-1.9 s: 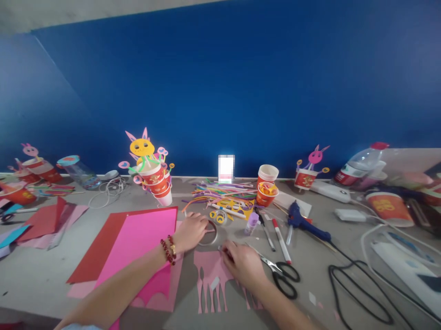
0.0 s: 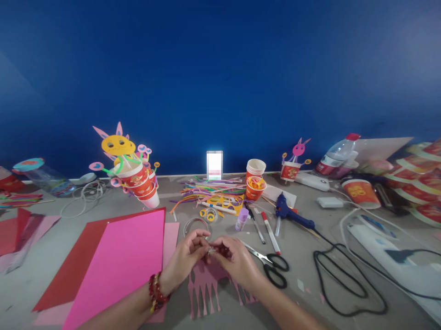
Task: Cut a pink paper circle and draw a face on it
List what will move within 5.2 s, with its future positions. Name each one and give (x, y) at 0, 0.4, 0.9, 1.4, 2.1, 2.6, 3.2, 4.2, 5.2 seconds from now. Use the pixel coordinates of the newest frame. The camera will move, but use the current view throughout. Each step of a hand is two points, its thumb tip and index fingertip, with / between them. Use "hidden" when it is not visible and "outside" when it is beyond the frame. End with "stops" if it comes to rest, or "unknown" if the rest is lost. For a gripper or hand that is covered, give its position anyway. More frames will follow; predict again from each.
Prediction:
left hand: (212, 246)/(210, 237) (212, 246)/(211, 239) (214, 249)/(213, 255) stops
right hand: (213, 253)/(211, 252) (215, 255)/(213, 263) (260, 181)/(263, 184) (242, 176)/(243, 174) (259, 205)/(261, 207) (255, 206)/(256, 209) (255, 207)/(254, 209) (261, 184)/(260, 185) (266, 185)/(262, 183)

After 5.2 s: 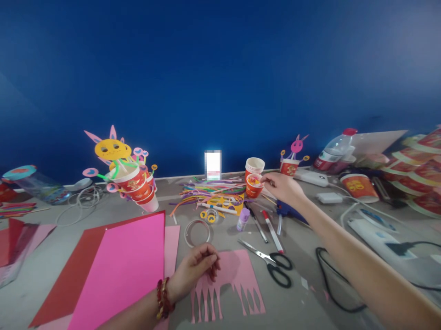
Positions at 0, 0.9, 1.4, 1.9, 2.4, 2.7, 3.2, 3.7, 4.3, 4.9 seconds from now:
pale square paper scrap: (305, 283) (305, 283) (305, 283) hidden hidden hidden (258, 178) hidden hidden hidden
right hand: (266, 183)/(262, 182) (257, 225)/(255, 225) (253, 231)/(252, 233) (311, 286)/(314, 293) (310, 278)/(310, 285) (312, 278)/(311, 283) (260, 178)/(260, 181) (266, 179)/(264, 181) (333, 295)/(321, 285) (316, 290)/(306, 285)

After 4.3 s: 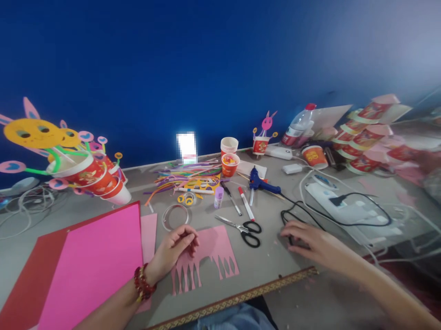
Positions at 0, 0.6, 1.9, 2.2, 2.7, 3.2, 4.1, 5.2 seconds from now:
small light pink paper piece: hidden hidden hidden hidden hidden hidden (137, 205) (120, 202)
left hand: (195, 234)/(197, 239) (195, 234)/(197, 239) (195, 237)/(196, 242) (201, 248)/(204, 247) (188, 207)/(191, 209) (196, 179)/(196, 180) (169, 183)/(173, 180) (159, 234)/(162, 221)
right hand: (290, 245)/(282, 239) (277, 244)/(271, 242) (235, 165)/(236, 166) (215, 252)/(214, 259) (202, 253)/(209, 259) (205, 254)/(209, 259) (203, 253)/(212, 259) (203, 252)/(212, 258)

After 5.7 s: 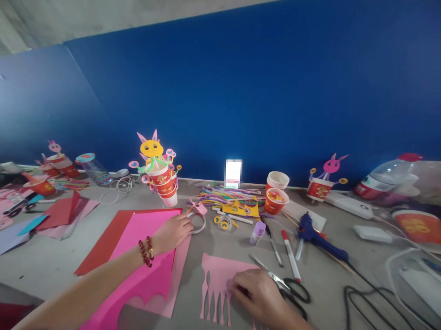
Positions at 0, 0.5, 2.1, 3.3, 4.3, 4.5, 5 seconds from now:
bright pink paper sheet: (141, 268) (137, 264) (189, 281) (190, 280) (187, 271) (191, 273) (191, 273)
thin white tape roll: (196, 221) (193, 212) stops
yellow paper circle with blue heart: (217, 220) (217, 220) (217, 220) (217, 220) (217, 220) (217, 220) (219, 238)
left hand: (192, 230)/(192, 234) (163, 222)/(164, 211) (149, 250)/(151, 246) (158, 270)/(164, 249) (220, 314)/(233, 290) (217, 255)/(225, 242) (225, 229)/(226, 212)
right hand: (233, 286)/(239, 298) (233, 287)/(236, 298) (238, 278)/(239, 290) (242, 295)/(243, 283) (238, 285)/(242, 280) stops

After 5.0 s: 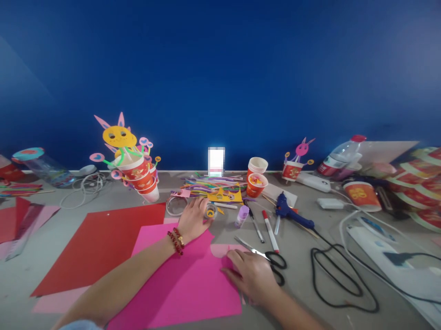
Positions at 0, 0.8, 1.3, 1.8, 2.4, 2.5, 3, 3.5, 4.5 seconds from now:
small clear tape roll: (211, 211) (219, 272) (224, 269) (224, 268) stops
yellow paper circle with blue heart: (206, 226) (213, 265) (217, 261) (218, 261) (217, 259) (217, 260) (217, 260) (217, 260) (216, 256)
yellow paper circle with blue heart: (210, 214) (216, 277) (222, 275) (223, 274) (223, 273) (223, 274) (222, 274) (222, 274) (222, 270)
left hand: (212, 217)/(211, 201) (215, 283)/(224, 252) (220, 279)/(225, 249) (219, 279)/(225, 248) (222, 277)/(223, 243) (222, 278)/(223, 243) (222, 279)/(222, 243) (223, 279)/(225, 245) (221, 267)/(225, 263)
right hand: (225, 267)/(230, 262) (242, 262)/(230, 255) (243, 262)/(234, 258) (242, 261)/(234, 258) (238, 259)/(232, 258) stops

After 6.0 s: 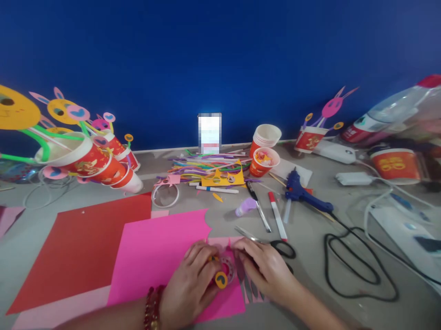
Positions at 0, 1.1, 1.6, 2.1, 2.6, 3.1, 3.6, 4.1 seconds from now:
yellow paper circle with blue heart: (213, 259) (212, 266) (210, 263) (175, 197) (173, 199) stops
yellow paper circle with blue heart: (220, 280) (221, 284) (221, 284) (221, 284) (221, 284) (223, 286) (168, 206) (171, 205)
left hand: (218, 279)/(225, 272) (212, 273)/(218, 260) (207, 257)/(206, 261) (176, 196)/(174, 197) (178, 208)/(177, 209) (219, 283)/(223, 286) (168, 202)/(167, 204) (168, 202)/(168, 202)
right hand: (246, 256)/(233, 253) (234, 268)/(234, 267) (234, 267)/(232, 267) (234, 268)/(230, 268) (235, 268)/(230, 267) (244, 270)/(235, 269) (235, 268)/(232, 268) (235, 266)/(231, 266)

